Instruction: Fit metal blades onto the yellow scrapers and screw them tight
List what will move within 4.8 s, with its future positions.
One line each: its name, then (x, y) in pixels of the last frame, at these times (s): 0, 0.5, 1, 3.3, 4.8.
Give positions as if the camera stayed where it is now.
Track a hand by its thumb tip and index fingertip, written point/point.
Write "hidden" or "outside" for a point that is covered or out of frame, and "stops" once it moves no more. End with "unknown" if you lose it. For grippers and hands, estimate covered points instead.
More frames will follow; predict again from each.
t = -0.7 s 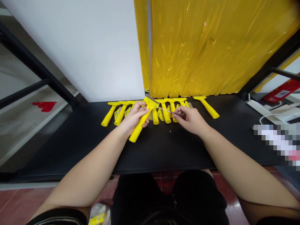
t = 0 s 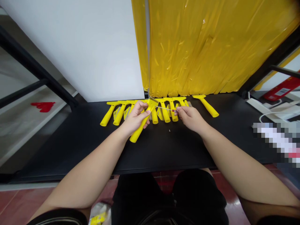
small red-handled screwdriver: (171, 110) (171, 111) (171, 111) (171, 113) (170, 128)
right hand: (176, 108)/(175, 115) (174, 109)/(175, 116) (172, 113)/(174, 114) (173, 112)/(177, 120) (171, 132)/(170, 135)

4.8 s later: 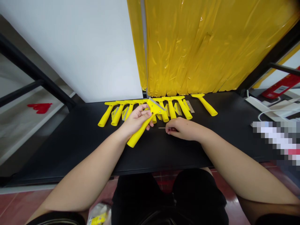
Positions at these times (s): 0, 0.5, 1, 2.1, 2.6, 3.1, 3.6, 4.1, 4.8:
yellow scraper: (144, 124) (150, 135) (151, 136) (145, 128) (145, 128) (145, 128) (144, 128) stops
small red-handled screwdriver: (168, 128) (172, 115) (172, 114) (169, 114) stops
left hand: (154, 113)/(151, 109) (164, 127)/(163, 124) (164, 129)/(162, 123) (156, 114)/(149, 111) (155, 114)/(149, 111) (155, 115)/(150, 112) (154, 115)/(150, 111) stops
right hand: (170, 132)/(169, 135) (165, 120)/(165, 121) (163, 123)/(170, 117) (169, 117)/(171, 117) (169, 117)/(172, 117) (169, 117)/(171, 117) (170, 113)/(171, 116) stops

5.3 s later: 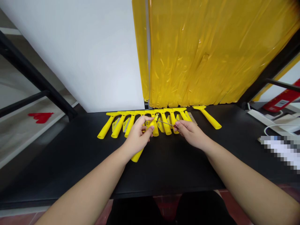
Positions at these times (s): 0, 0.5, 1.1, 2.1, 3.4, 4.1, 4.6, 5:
yellow scraper: (145, 139) (145, 140) (144, 138) (146, 133) (146, 131) (139, 134) (144, 139) (151, 134)
small red-handled screwdriver: (172, 125) (172, 125) (172, 124) (172, 126) (171, 128) (165, 148) (163, 148) (172, 147)
left hand: (154, 127)/(153, 122) (155, 127)/(154, 122) (154, 126)/(151, 121) (152, 125)/(153, 122) (152, 128)/(158, 117) (146, 119)/(141, 115) (154, 127)/(153, 121) (155, 126)/(155, 120)
right hand: (174, 123)/(175, 130) (174, 123)/(175, 130) (172, 127)/(175, 126) (173, 125)/(178, 133) (171, 127)/(179, 137) (167, 151)/(169, 150) (163, 148)/(163, 146) (159, 152)/(158, 143)

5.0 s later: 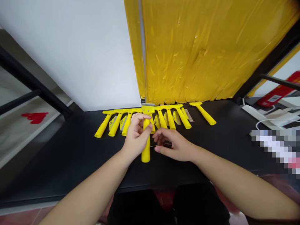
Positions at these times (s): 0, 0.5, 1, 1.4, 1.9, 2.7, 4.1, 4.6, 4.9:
yellow scraper: (147, 133) (151, 125) (162, 122) (170, 126) (190, 108) (192, 111) (192, 106) (191, 110) (190, 111)
left hand: (151, 125)/(151, 119) (154, 125)/(161, 121) (159, 131)/(165, 128) (161, 137)/(170, 137) (157, 137)/(149, 134) (158, 139)/(156, 140) (157, 140)/(156, 141) stops
right hand: (155, 150)/(154, 141) (154, 144)/(154, 134) (167, 132)/(163, 130) (179, 131)/(174, 134) (193, 118)/(192, 112) (193, 116)/(192, 112) (196, 111)/(199, 108) (189, 114)/(193, 113) (192, 113)/(192, 112)

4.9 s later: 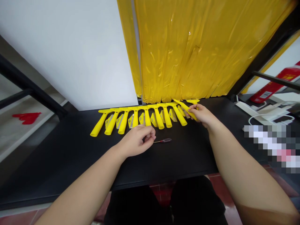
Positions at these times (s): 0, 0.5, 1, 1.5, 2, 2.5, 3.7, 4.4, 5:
yellow scraper: (195, 103) (195, 103) (200, 110) (198, 106) (198, 106) (198, 106) (198, 106) (200, 111) (201, 110)
right hand: (188, 111)/(188, 109) (186, 114)/(186, 110) (198, 113)/(200, 108) (190, 112)/(193, 109) (191, 115)/(193, 110) (190, 112)/(193, 111) (189, 109)/(192, 110) (198, 110)/(201, 107) (200, 112)/(201, 109)

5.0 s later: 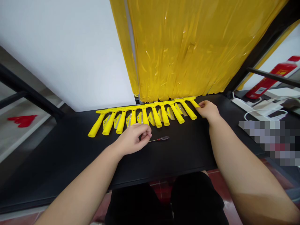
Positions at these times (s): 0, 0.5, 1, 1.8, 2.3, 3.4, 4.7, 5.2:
yellow scraper: (176, 113) (176, 113) (176, 113) (176, 112) (148, 121) (137, 123) stops
yellow clamp plate: hidden hidden (176, 108) (176, 108) (176, 108) (178, 121) (163, 144) (163, 144)
metal scraper blade: hidden hidden (180, 109) (180, 109) (180, 109) (183, 122) (168, 140) (168, 140)
left hand: (149, 135)/(148, 137) (149, 135)/(148, 137) (147, 135)/(147, 137) (145, 133)/(144, 135) (150, 130)/(152, 123) (142, 119)/(141, 120) stops

